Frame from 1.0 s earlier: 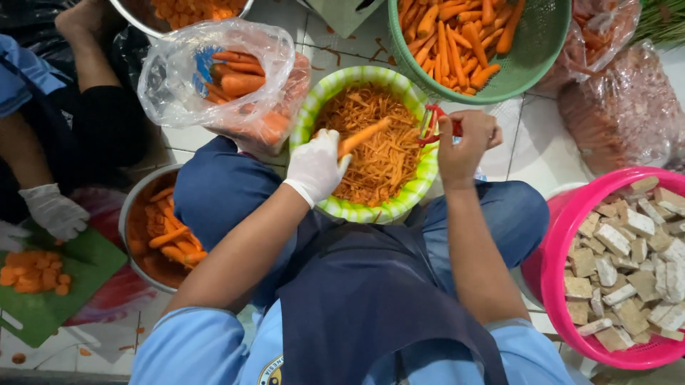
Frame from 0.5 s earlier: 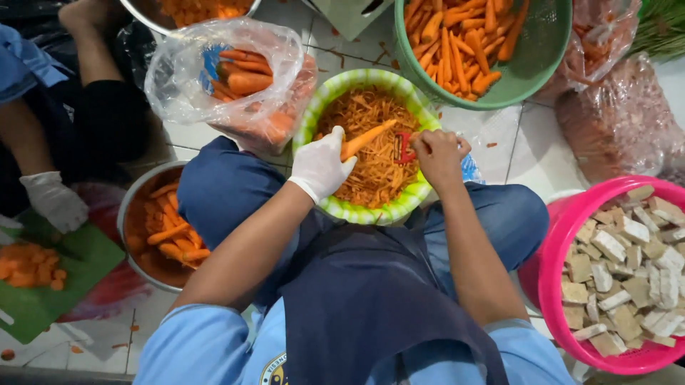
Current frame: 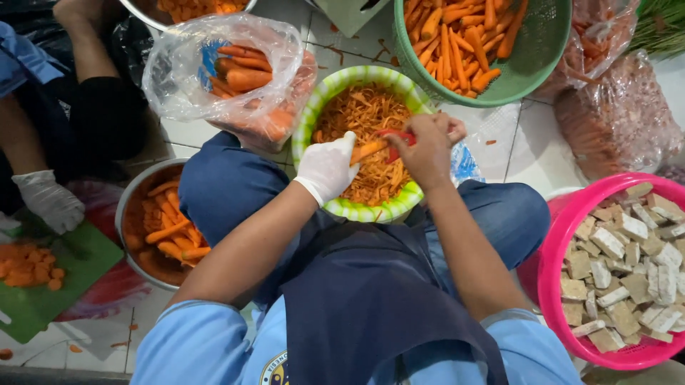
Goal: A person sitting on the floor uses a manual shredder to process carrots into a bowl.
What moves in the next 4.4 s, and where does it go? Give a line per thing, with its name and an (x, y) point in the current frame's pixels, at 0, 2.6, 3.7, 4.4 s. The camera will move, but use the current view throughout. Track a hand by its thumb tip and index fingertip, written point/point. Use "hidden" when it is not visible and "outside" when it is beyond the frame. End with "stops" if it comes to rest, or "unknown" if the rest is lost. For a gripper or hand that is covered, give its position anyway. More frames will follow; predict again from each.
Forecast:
red Y-shaped peeler: (396, 141) (403, 202) (378, 88) (383, 177)
slender carrot: (364, 151) (445, 57) stops
thick tapered carrot: hidden (251, 73) (352, 100) (327, 92)
left hand: (356, 167)/(346, 139) (252, 104)/(253, 77) (330, 62)/(341, 51) (292, 53)/(311, 53)
right hand: (385, 136)/(406, 133) (410, 193)/(420, 198) (384, 114)/(384, 94) (393, 190)/(389, 180)

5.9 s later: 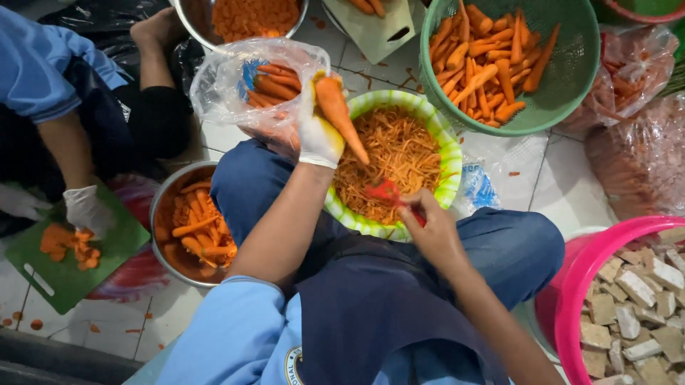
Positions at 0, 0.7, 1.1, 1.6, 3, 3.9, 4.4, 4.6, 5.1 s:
red Y-shaped peeler: (392, 197) (404, 193) (375, 140) (385, 135) (393, 130) (373, 136) (396, 154) (375, 139) (399, 157)
thick tapered carrot: (339, 117) (345, 117) (353, 117) (355, 117) stops
left hand: (306, 84)/(324, 76) (307, 82)/(327, 79) (326, 89)/(338, 83) (324, 87)/(342, 78) (335, 87)/(350, 81) (338, 95)/(351, 86) (333, 86)/(352, 73) (334, 91)/(348, 80) (330, 89)/(346, 84)
right hand: (396, 210)/(401, 201) (406, 204)/(411, 196) (380, 161)/(384, 155) (391, 156)/(395, 147) (397, 149)/(401, 141) (379, 159)/(383, 151) (403, 173)/(408, 165) (379, 163)/(383, 158) (408, 174)/(414, 167)

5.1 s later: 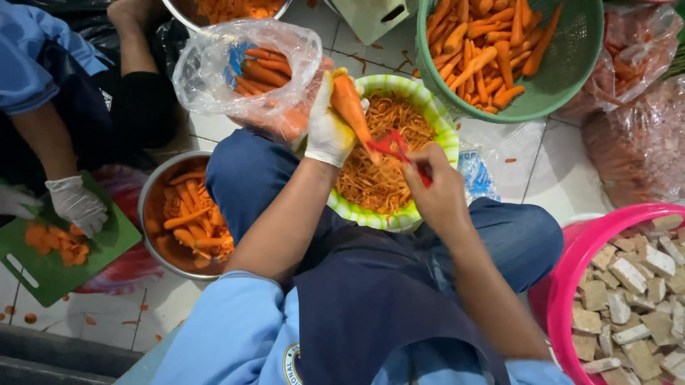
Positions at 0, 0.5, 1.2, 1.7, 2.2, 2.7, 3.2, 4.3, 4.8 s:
red Y-shaped peeler: (397, 152) (399, 182) (390, 193) (373, 122) (416, 183) (382, 142) (416, 195) (452, 127) (395, 161)
thick tapered carrot: (353, 113) (353, 115) (343, 109) (356, 112) (347, 117) (353, 122) (345, 119) (394, 137) (361, 113)
left hand: (324, 78)/(340, 73) (327, 80)/(339, 74) (313, 75)/(326, 67) (333, 86)/(346, 75) (319, 79)/(334, 71) (325, 80)/(343, 86) (312, 75)/(330, 81) (396, 122)/(411, 118) (355, 105)/(366, 92)
right hand: (406, 169)/(412, 162) (407, 198)/(413, 194) (400, 202)/(401, 197) (378, 149)/(381, 139) (423, 200)/(428, 191) (389, 168)/(395, 155) (419, 214)/(426, 194) (465, 148)/(468, 136) (404, 182)/(406, 172)

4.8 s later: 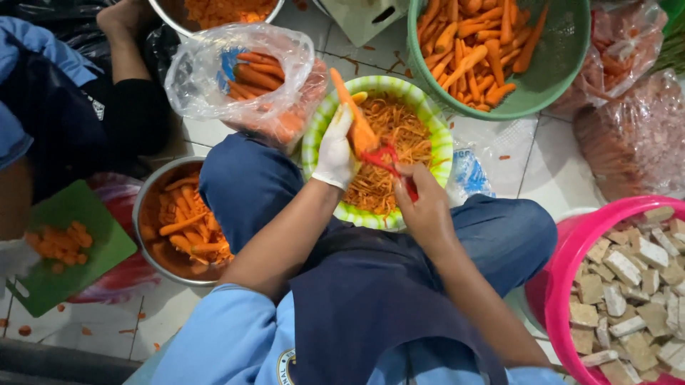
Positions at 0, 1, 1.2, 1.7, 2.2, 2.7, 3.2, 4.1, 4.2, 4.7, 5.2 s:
red Y-shaped peeler: (390, 164) (396, 164) (383, 138) (392, 175) (378, 190) (367, 148) (366, 142) (370, 161) (375, 190) (368, 158) (366, 144)
thick tapered carrot: (355, 117) (336, 109) (346, 112) (334, 104) (333, 110) (337, 107) (341, 113) (332, 119) (324, 114) (334, 112) (342, 115)
left hand: (349, 108)/(359, 96) (321, 93)/(335, 89) (329, 96)/(349, 94) (318, 90)/(335, 81) (318, 97)/(333, 87) (322, 95)/(339, 94) (325, 97)/(344, 96) (312, 91)/(334, 82) (305, 89)/(324, 75) (319, 90)/(335, 76) (330, 93)/(348, 82)
right hand: (398, 185)/(400, 174) (403, 182)/(409, 173) (393, 160)/(396, 144) (400, 191)/(404, 184) (389, 204)/(389, 194) (378, 172)/(381, 162) (380, 164)/(382, 155) (375, 181)/(376, 171) (384, 200)/(385, 190) (377, 182)/(382, 176) (379, 166)/(384, 157)

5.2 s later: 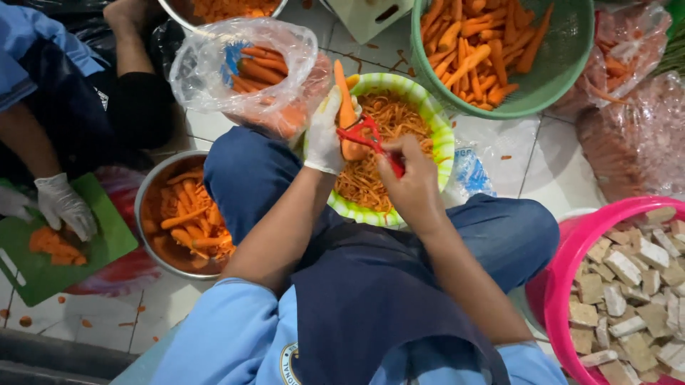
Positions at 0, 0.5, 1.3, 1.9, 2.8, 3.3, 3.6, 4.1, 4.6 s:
red Y-shaped peeler: (370, 140) (388, 157) (383, 164) (373, 159) (380, 144) (374, 143) (376, 185) (380, 159) (382, 176)
thick tapered carrot: (347, 111) (342, 111) (341, 111) (338, 111) (340, 110) (338, 109) (322, 105) (334, 113) (336, 115)
left hand: (335, 89)/(353, 78) (328, 86)/(344, 73) (323, 82)/(339, 72) (326, 88)/(330, 91) (318, 81)/(332, 79) (317, 82)/(331, 75) (296, 74)/(310, 66) (311, 81)/(325, 83) (314, 84)/(325, 84)
right hand: (383, 163)/(388, 153) (397, 176)/(403, 169) (392, 187)/(397, 178) (380, 181)/(382, 172) (390, 170)/(394, 161) (388, 169)/(390, 159) (389, 200)/(392, 193) (389, 182)/(393, 173) (396, 193)/(398, 185)

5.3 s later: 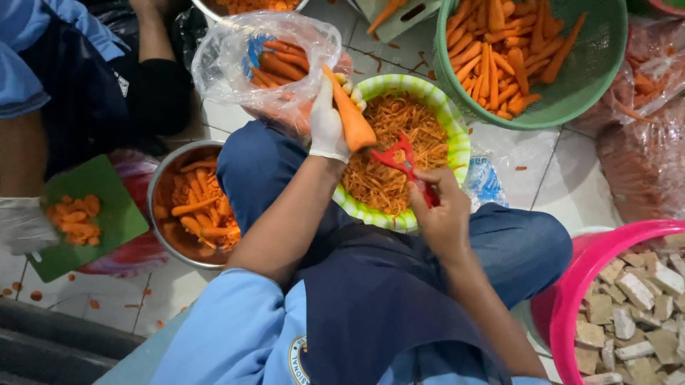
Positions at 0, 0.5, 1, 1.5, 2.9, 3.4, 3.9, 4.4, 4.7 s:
red Y-shaped peeler: (405, 164) (399, 176) (398, 168) (400, 173) (404, 186) (401, 191) (402, 188) stops
thick tapered carrot: (349, 111) (351, 118) (350, 114) (352, 116) (472, 54) stops
unpeeled carrot: hidden hidden hidden hidden hidden hidden hidden (270, 84) (278, 67)
left hand: (323, 76)/(338, 80) (318, 80)/(333, 88) (313, 73)/(330, 83) (323, 80)/(334, 82) (420, 10)/(429, 14) (300, 54)/(299, 56) (269, 47)/(265, 46) (274, 44)/(269, 43) (271, 70)/(281, 61)
right hand: (411, 189)/(417, 179) (404, 194)/(405, 186) (400, 185)/(402, 179) (408, 188)/(410, 178) (416, 200)/(418, 193) (410, 202)/(414, 197) (409, 199)/(412, 192) stops

